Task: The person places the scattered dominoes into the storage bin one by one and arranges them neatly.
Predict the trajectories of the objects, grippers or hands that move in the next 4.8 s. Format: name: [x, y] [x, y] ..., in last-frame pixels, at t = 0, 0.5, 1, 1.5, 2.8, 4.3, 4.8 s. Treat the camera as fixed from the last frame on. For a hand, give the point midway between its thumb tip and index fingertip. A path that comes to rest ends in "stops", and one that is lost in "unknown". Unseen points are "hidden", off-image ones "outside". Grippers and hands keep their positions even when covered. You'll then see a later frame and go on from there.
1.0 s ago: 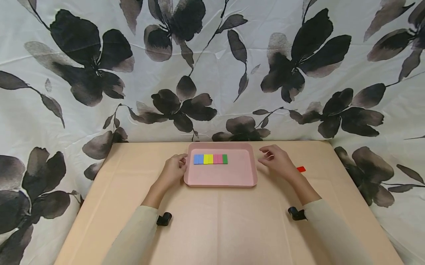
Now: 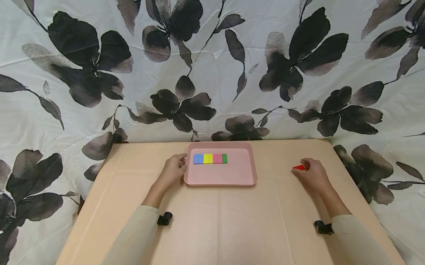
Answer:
red domino: [299, 168] [299, 166] [298, 164] [291, 156] [255, 143] [232, 154] [231, 157]
right hand: [298, 166] [299, 168] [297, 165] [290, 157] [253, 145] [229, 156] [228, 160]

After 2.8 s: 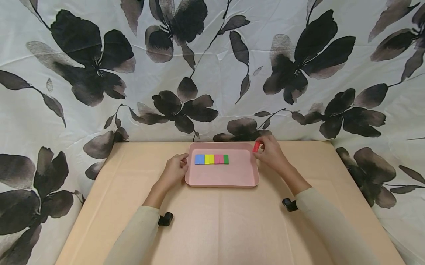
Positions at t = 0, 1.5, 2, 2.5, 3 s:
red domino: [256, 146] [233, 157] [231, 159] stops
right hand: [255, 148] [230, 158] [228, 162] stops

